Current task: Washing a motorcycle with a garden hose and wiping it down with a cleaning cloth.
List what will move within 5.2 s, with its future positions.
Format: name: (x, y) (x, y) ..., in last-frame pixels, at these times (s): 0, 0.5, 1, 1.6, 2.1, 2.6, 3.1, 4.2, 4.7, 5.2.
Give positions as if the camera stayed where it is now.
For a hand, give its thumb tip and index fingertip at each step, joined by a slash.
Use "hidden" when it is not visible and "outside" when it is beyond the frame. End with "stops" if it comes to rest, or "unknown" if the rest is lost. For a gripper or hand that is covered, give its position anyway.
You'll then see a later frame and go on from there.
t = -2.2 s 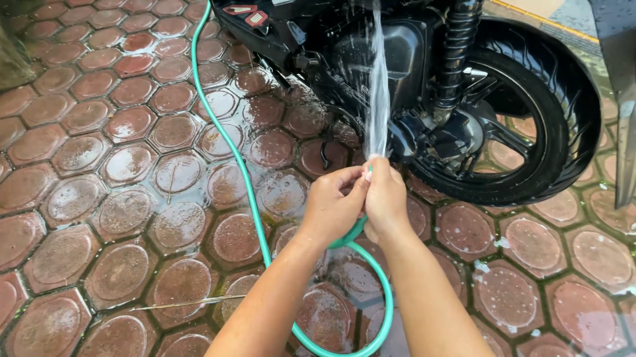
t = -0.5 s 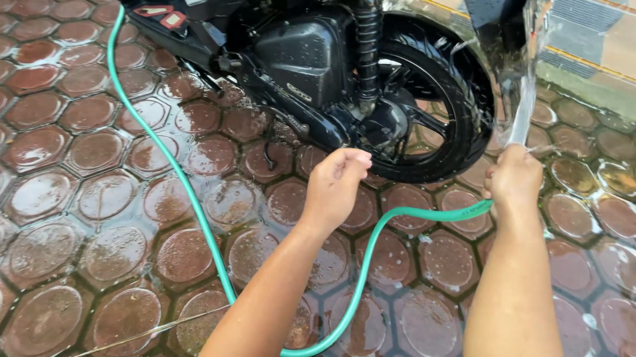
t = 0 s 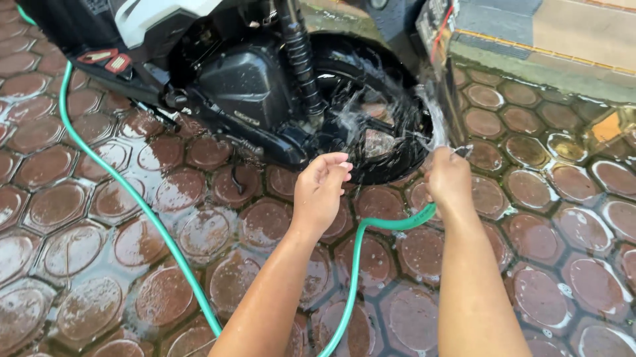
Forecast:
green garden hose: (383, 224) (395, 233) (368, 236) (374, 160) (371, 166) (382, 201) (369, 208) (343, 211) (359, 217) (374, 221)
black motorcycle rear wheel: (356, 111) (356, 111) (356, 111) (378, 111) (376, 113) (385, 124) stops
left hand: (343, 166)/(347, 160) (358, 179)/(361, 173) (365, 207)/(362, 201) (378, 167)/(372, 180) (373, 178)/(367, 193) (381, 211)/(371, 225) (373, 211)/(366, 224) (319, 217)/(312, 216) (350, 211)/(334, 220) (358, 216)/(343, 224)
right hand: (443, 148)/(433, 165) (455, 176)/(442, 192) (406, 184)/(400, 194) (383, 117)/(429, 85) (396, 178)/(422, 165) (400, 157)/(389, 158) (382, 170)/(368, 176) (385, 140)/(390, 136) (404, 182)/(400, 181) (421, 174)/(422, 172)

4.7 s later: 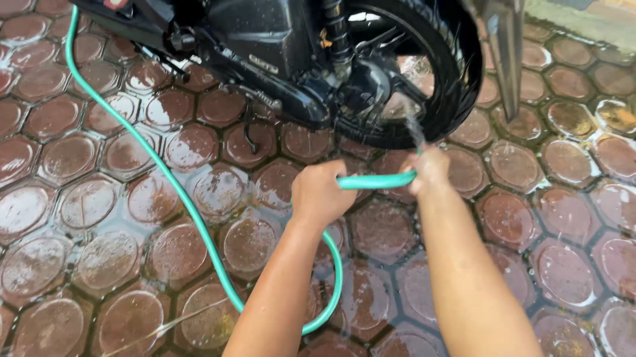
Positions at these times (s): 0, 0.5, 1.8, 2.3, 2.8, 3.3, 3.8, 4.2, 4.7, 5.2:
green garden hose: (370, 181) (386, 187) (389, 184) (384, 195) (399, 196) (395, 198) (312, 225) (296, 238) (294, 240) (350, 215)
left hand: (360, 175)/(341, 184) (368, 181)/(351, 189) (373, 176)/(356, 187) (373, 188)/(357, 194) (384, 203)/(370, 199) (396, 198)/(391, 172) (383, 192)/(373, 173) (360, 194)/(362, 183) (345, 191)/(349, 184) (341, 185)/(349, 166)
right hand: (426, 146)/(421, 144) (447, 137)/(448, 135) (452, 138)/(450, 138) (419, 165)/(416, 168) (437, 102)/(439, 101) (408, 120)/(411, 118) (376, 174)/(376, 168) (355, 185)/(353, 176) (338, 183)/(339, 173) (355, 140)/(360, 138)

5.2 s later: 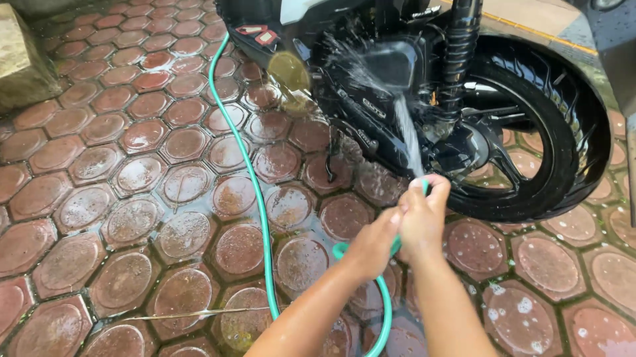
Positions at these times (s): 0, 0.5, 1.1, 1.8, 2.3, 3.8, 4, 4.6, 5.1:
green garden hose: (394, 248) (394, 255) (386, 267) (306, 256) (303, 259) (387, 287) (388, 293) (387, 231) (513, 227)
left hand: (395, 216)/(404, 203) (371, 257)/(363, 253) (386, 229)/(378, 207) (366, 227)/(374, 228) (360, 214)/(365, 201) (412, 229)/(397, 206) (419, 246)/(404, 253) (392, 239)/(371, 244) (416, 207)/(400, 212)
right hand: (416, 181)/(421, 181) (443, 195)/(436, 204) (399, 204)/(391, 220) (365, 265)/(350, 276) (370, 238)/(354, 238) (429, 189)/(414, 191) (444, 188)/(434, 191) (430, 180)/(416, 189) outside

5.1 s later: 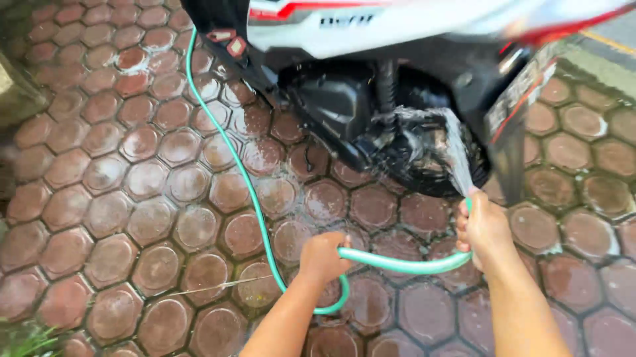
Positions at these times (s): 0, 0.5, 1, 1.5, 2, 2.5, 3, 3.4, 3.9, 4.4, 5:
green garden hose: (393, 264) (396, 278) (376, 256) (382, 294) (404, 265) (429, 240) (431, 241) (429, 234) (416, 240) (398, 230) (306, 126)
left hand: (350, 247)/(342, 249) (330, 290)/(318, 292) outside unknown
right hand: (477, 191)/(468, 212) outside outside outside outside outside outside outside outside outside outside

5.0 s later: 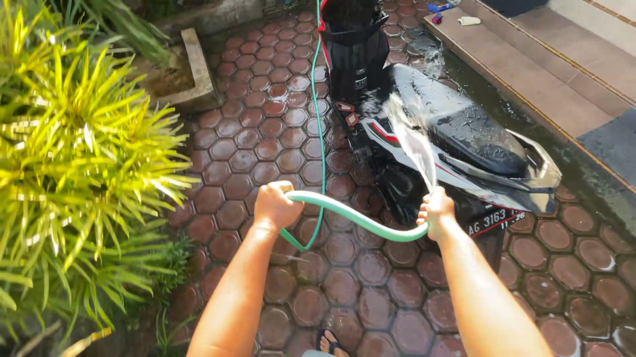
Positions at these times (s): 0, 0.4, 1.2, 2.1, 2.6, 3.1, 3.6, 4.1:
green garden hose: (346, 211) (318, 150) (279, 59) (245, 1) (250, 0) outside stops
left hand: (299, 195)/(293, 200) (274, 124)/(268, 125) (241, 30)/(237, 32) outside outside outside outside outside
right hand: (434, 191)/(428, 202) (395, 149)/(391, 157) (340, 56)/(335, 61) (306, 30)/(302, 29) (303, 14)/(296, 14) (277, 2)/(279, 10) outside outside

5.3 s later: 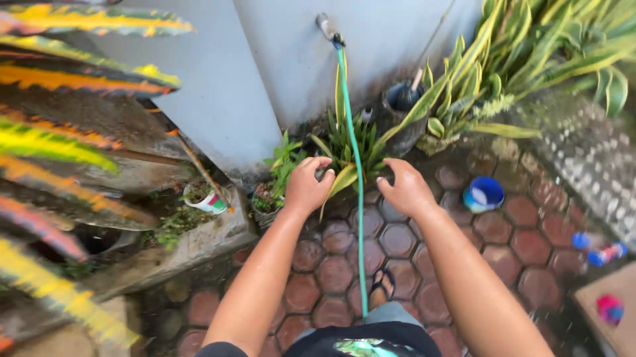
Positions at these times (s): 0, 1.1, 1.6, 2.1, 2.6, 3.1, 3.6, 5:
left hand: (331, 173)/(328, 163) (340, 107)/(338, 101) (352, 90)/(349, 78) (486, 173)/(488, 169) (610, 270)/(621, 266) outside outside outside
right hand: (380, 182)/(389, 160) (344, 105)/(341, 90) (378, 94)/(387, 71) (521, 222)/(537, 215) (623, 339)/outside outside outside outside

